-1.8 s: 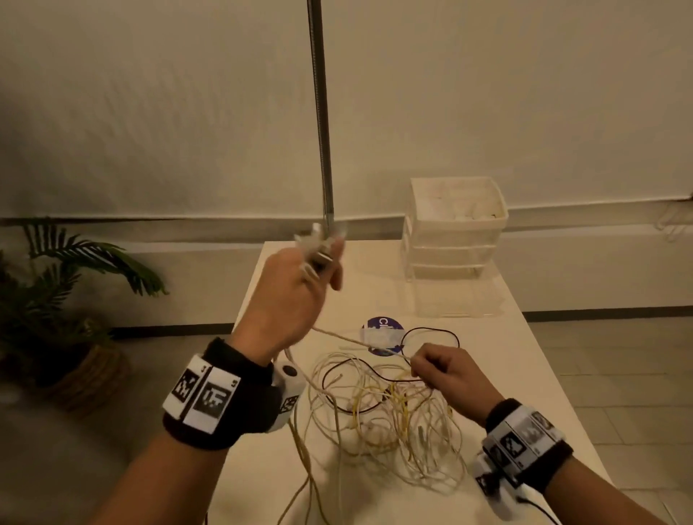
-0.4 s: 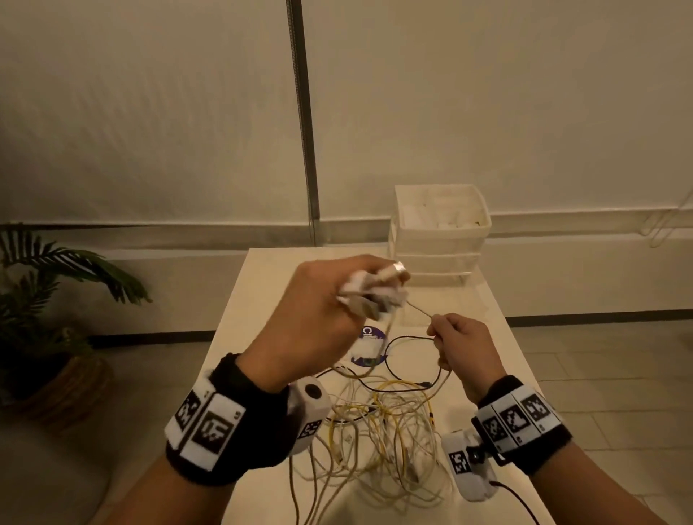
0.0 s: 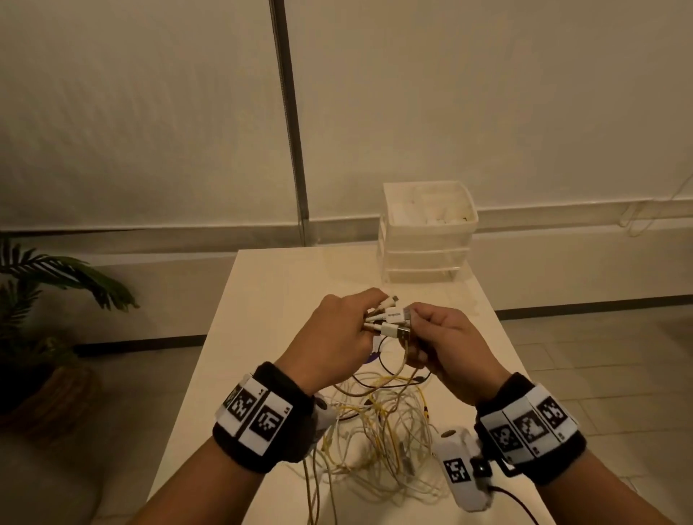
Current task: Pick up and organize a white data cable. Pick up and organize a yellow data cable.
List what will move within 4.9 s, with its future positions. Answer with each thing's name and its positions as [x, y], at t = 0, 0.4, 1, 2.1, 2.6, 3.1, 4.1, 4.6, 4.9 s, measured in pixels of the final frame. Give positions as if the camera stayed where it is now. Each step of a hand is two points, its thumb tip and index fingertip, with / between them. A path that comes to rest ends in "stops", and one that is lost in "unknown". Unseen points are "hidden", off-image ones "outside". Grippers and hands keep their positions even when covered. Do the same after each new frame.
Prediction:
bundle of data cables: [387, 322] [321, 258] [391, 323] [285, 253] hidden hidden [270, 343] [298, 331] [307, 319]
white data cable: [405, 349] [370, 302] [416, 371] [378, 287] hidden hidden hidden hidden hidden
yellow data cable: [381, 424] [381, 424] [381, 424] [381, 424] [381, 424] [381, 424] [381, 424] [381, 424] [442, 418]
left hand: [364, 327]/[396, 313] [310, 263]/[325, 267] [377, 328]/[400, 321] [290, 248]/[306, 252] unknown
right hand: [406, 314]/[393, 335] [402, 337]/[391, 356] [401, 316]/[384, 329] [424, 368]/[414, 379] unknown

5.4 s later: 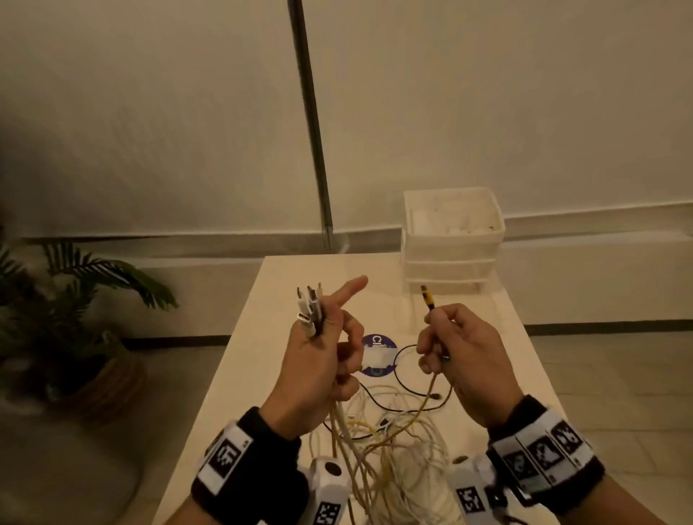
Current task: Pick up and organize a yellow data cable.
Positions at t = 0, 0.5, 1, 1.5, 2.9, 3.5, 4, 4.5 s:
bundle of data cables: [311, 312] [300, 317] [279, 320] [142, 271] [314, 322] [212, 263] [319, 332] [200, 283]
yellow data cable: [427, 395] [304, 442] [279, 448] [257, 371] [350, 418] [291, 314] [337, 434] [273, 328]
left hand: [340, 297]/[366, 276] [336, 314]/[357, 297] [294, 297]/[342, 300] [157, 246]/[214, 269] [322, 320]/[342, 286] [229, 261]/[240, 270] [312, 337]/[326, 349] [216, 275]/[225, 288]
right hand: [434, 313]/[424, 324] [325, 335]/[321, 325] [307, 346]/[328, 337] [321, 385]/[321, 421] [361, 323]/[353, 354] [361, 353]/[349, 380] [347, 340]/[325, 362] [340, 370]/[321, 390]

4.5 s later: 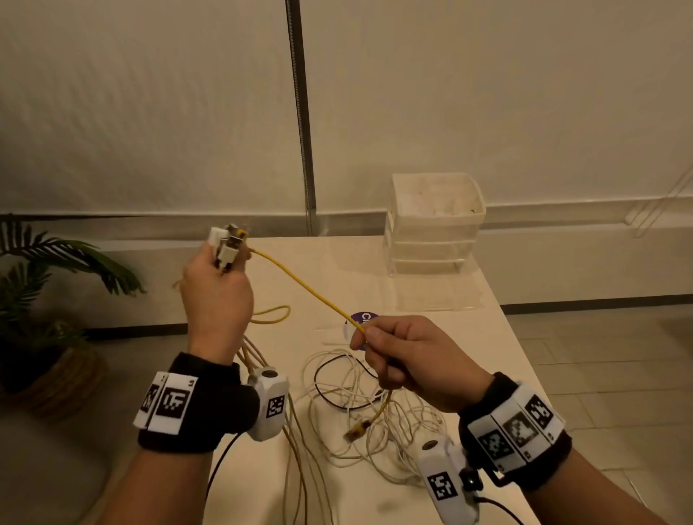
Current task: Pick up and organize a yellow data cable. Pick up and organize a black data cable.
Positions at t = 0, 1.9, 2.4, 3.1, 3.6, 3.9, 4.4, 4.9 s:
bundle of data cables: [227, 247] hidden [152, 348] [217, 315] [269, 279] [267, 275] [251, 267] [251, 292]
yellow data cable: [310, 289] hidden [213, 509] [288, 422] [328, 377] [323, 383] [279, 387] [280, 433]
black data cable: [357, 363] [357, 363] [357, 363] [357, 363] [396, 372] [424, 356] [325, 356] [280, 491]

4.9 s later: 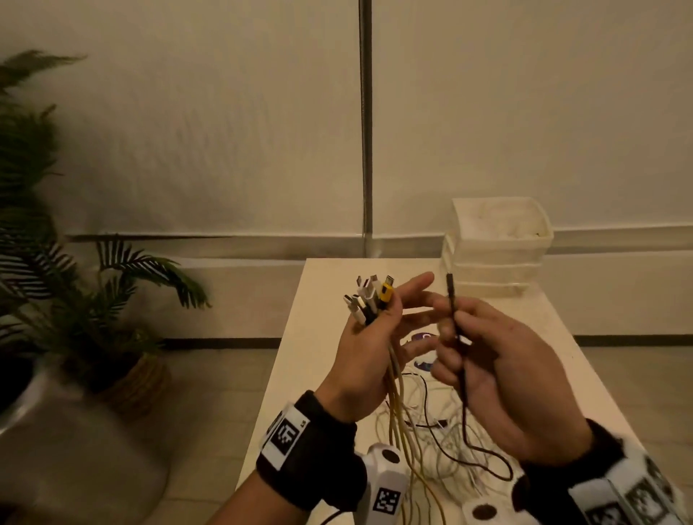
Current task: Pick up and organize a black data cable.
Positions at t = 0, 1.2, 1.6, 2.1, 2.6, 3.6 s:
bundle of data cables: [370, 301] [479, 365] [443, 324] [460, 335] [387, 276] [421, 279]
yellow data cable: [403, 428] [451, 509] [450, 465] [446, 453] [423, 428] [436, 443]
black data cable: [476, 449] [530, 432] [517, 418] [497, 379] [437, 301] [447, 293]
left hand: [401, 291]/[427, 280] [493, 370]/[504, 373] [455, 330]/[457, 344] [440, 341]/[482, 304] [390, 282]/[411, 285] [404, 287]/[428, 285]
right hand: [456, 317]/[434, 314] [498, 348]/[514, 378] [514, 336]/[500, 359] [482, 329]/[480, 352] [485, 328]/[477, 347] [466, 308]/[452, 317]

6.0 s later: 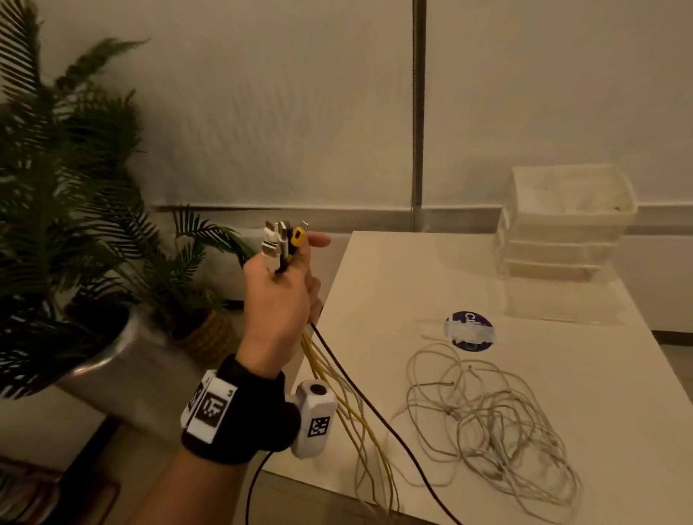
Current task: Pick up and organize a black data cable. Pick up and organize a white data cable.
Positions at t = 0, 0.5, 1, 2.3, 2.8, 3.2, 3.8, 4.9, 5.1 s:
bundle of data cables: [281, 247] [348, 297] [291, 291] [343, 325] [349, 297] [382, 256] [441, 267] [475, 264] [487, 270]
yellow data cable: [341, 401] [355, 454] [345, 426] [402, 409] [399, 400] [403, 358] [450, 382] [448, 367] [454, 365]
black data cable: [384, 422] [407, 472] [360, 439] [426, 408] [426, 402] [422, 380] [469, 394] [483, 403] [493, 402]
white data cable: [493, 428] [493, 428] [493, 428] [462, 415] [463, 328] [490, 315] [500, 377] [522, 341] [526, 336]
left hand: [298, 236]/[323, 241] [377, 292]/[398, 324] [322, 285]/[338, 322] [378, 309]/[385, 336] [382, 282]/[393, 305] [410, 241]/[440, 253] [484, 252]/[501, 283] [506, 259]/[523, 264] [517, 271]/[536, 268]

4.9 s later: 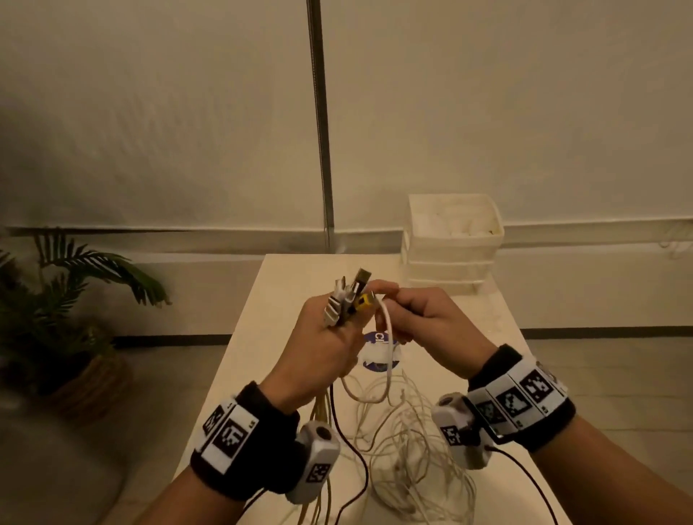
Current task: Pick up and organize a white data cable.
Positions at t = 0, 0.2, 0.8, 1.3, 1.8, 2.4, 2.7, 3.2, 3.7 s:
bundle of data cables: [348, 302] [361, 306] [323, 320] [378, 299] [252, 221] [195, 257] [279, 271] [356, 298] [127, 225]
yellow data cable: [322, 417] [329, 412] [299, 459] [330, 467] [308, 428] [237, 358] [275, 384] [312, 402] [275, 409]
black data cable: [355, 452] [366, 449] [331, 450] [367, 443] [335, 406] [291, 428] [317, 454] [358, 476] [304, 443]
white data cable: [384, 384] [390, 377] [417, 269] [505, 291] [417, 199] [401, 241] [345, 291] [303, 387] [322, 259]
left hand: [375, 296]/[392, 299] [388, 306]/[403, 303] [340, 316]/[361, 314] [385, 307]/[402, 280] [281, 212]/[283, 202] [235, 228]/[267, 233] [312, 270]/[336, 261] [393, 302]/[384, 333] [216, 187]/[226, 251]
right hand: [381, 302]/[369, 319] [394, 310]/[377, 313] [419, 296]/[414, 312] [386, 304]/[391, 324] [399, 311]/[396, 331] [415, 277]/[411, 292] [425, 265]/[433, 282] [381, 302]/[382, 320] [400, 319]/[406, 338]

